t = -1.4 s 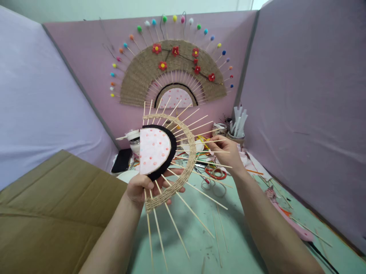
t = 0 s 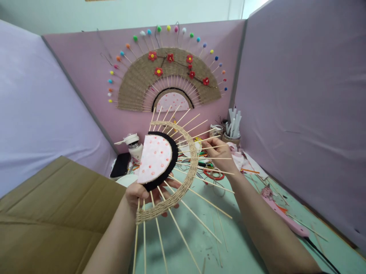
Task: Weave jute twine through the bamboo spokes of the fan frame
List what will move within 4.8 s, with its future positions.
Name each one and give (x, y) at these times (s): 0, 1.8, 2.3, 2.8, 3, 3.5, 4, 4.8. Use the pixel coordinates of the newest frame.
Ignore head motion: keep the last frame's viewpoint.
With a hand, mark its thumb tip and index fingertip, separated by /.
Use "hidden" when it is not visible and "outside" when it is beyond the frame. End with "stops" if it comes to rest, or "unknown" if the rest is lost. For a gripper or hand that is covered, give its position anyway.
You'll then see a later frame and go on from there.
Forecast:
semicircular fan frame with bamboo spokes and pink dotted center: (171, 160) hidden hidden (168, 152) (175, 139) (169, 148) (160, 144) (153, 143)
strand of jute twine: (203, 143) (206, 142) (208, 144) (202, 150) (201, 161) (186, 163) (188, 160) (192, 157)
right hand: (202, 142)/(202, 146) (202, 149)/(201, 146) (212, 141)/(202, 156) (198, 150)/(194, 148) (192, 148)/(191, 139) (180, 159)/(181, 146) (183, 163)/(182, 165) (187, 156)/(194, 162)

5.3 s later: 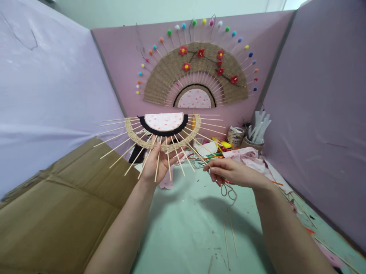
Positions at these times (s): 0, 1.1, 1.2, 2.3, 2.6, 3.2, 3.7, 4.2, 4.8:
semicircular fan frame with bamboo spokes and pink dotted center: (164, 132) (176, 135) (180, 135) (164, 133) (164, 134) (186, 142) (191, 146) (191, 140) (186, 145)
strand of jute twine: (207, 167) (216, 149) (216, 149) (224, 147) (226, 148) (222, 153) (221, 156) (217, 166) (210, 165)
left hand: (162, 142)/(170, 135) (165, 144)/(172, 135) (166, 145)/(175, 136) (158, 142)/(163, 132) (158, 143)/(162, 132) (168, 151)/(175, 139) (165, 152)/(175, 145) (160, 145)/(175, 138) (173, 150)/(184, 144)
right hand: (209, 170)/(205, 173) (215, 144)/(214, 147) (216, 144)/(215, 147) (228, 147)/(227, 149) (228, 149)/(230, 152) (217, 144)/(222, 146) (216, 147)/(221, 141) (211, 151)/(211, 144) (207, 155)/(207, 151)

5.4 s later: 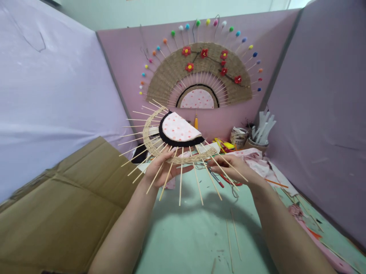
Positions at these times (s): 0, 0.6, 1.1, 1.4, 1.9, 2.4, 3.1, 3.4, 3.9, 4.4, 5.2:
semicircular fan frame with bamboo spokes and pink dotted center: (174, 142) (168, 140) (165, 140) (164, 139) (175, 142) (165, 139) (175, 142) (179, 147) (189, 164) (216, 130) (228, 126)
strand of jute twine: (213, 161) (229, 182) (227, 170) (224, 158) (222, 150) (232, 148) (232, 147) (222, 160) (233, 201) (231, 194) (206, 168)
left hand: (174, 152)/(178, 137) (171, 150)/(174, 136) (169, 149)/(171, 137) (167, 148)/(170, 136) (172, 151)/(181, 139) (167, 149)/(174, 137) (173, 155)/(182, 141) (173, 160)/(186, 149) (176, 171)/(194, 163) (171, 147)/(184, 149) (207, 167)/(210, 174)
right hand: (210, 169)/(210, 169) (235, 186)/(228, 192) (231, 173)/(227, 181) (223, 159)/(222, 166) (222, 148)/(219, 152) (234, 147)/(233, 152) (233, 145)/(233, 149) (215, 164)/(213, 167) (214, 154)/(211, 163) (226, 143)/(225, 140) (232, 139)/(232, 139)

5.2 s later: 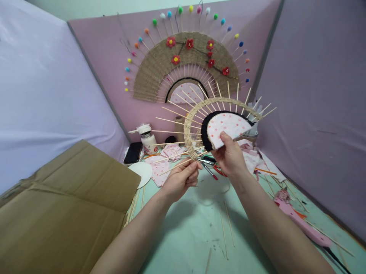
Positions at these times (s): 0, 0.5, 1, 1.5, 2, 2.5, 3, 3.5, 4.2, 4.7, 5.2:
semicircular fan frame with bamboo spokes and pink dotted center: (216, 119) (219, 120) (245, 109) (253, 104) (226, 117) (202, 128) (208, 126) (205, 127) (208, 126) (208, 125) (218, 122)
strand of jute twine: (196, 164) (183, 161) (184, 161) (178, 163) (180, 157) (183, 166) (186, 160) (183, 160) (170, 156) (168, 153) (159, 149)
left hand: (197, 162)/(200, 169) (182, 159)/(180, 164) (184, 158)/(181, 154) (177, 159)/(173, 157) (179, 155)/(172, 153) (190, 159)/(187, 155) (186, 160)/(191, 154) (190, 160)/(186, 165) (167, 153)/(161, 159) (165, 151)/(163, 158) (158, 150)/(158, 151)
right hand: (220, 132)/(220, 132) (223, 132)/(224, 132) (245, 125)/(246, 125) (247, 123)/(248, 125) (230, 130)/(231, 128) (207, 139)/(206, 139) (214, 136)/(215, 134) (212, 137)/(211, 136) (215, 137)/(214, 136) (215, 136)/(215, 136) (224, 135)/(227, 135)

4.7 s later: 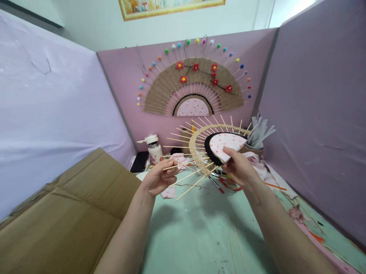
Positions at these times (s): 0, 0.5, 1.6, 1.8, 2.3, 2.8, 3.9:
semicircular fan frame with bamboo spokes and pink dotted center: (214, 138) (224, 135) (199, 150) (203, 146) (214, 139) (212, 146) (205, 155)
strand of jute twine: (177, 164) (169, 159) (176, 161) (175, 162) (168, 158) (168, 163) (172, 164)
left hand: (174, 162)/(172, 168) (168, 160)/(167, 162) (181, 161)/(179, 162) (177, 161)/(174, 162) (168, 158)/(167, 159) (169, 162)/(167, 164) (172, 161)/(170, 165)
right hand: (222, 149)/(222, 149) (230, 148)/(234, 148) (213, 159)/(215, 162) (217, 157)/(221, 161) (226, 152)/(231, 156) (228, 156)/(231, 159) (223, 163)/(227, 170)

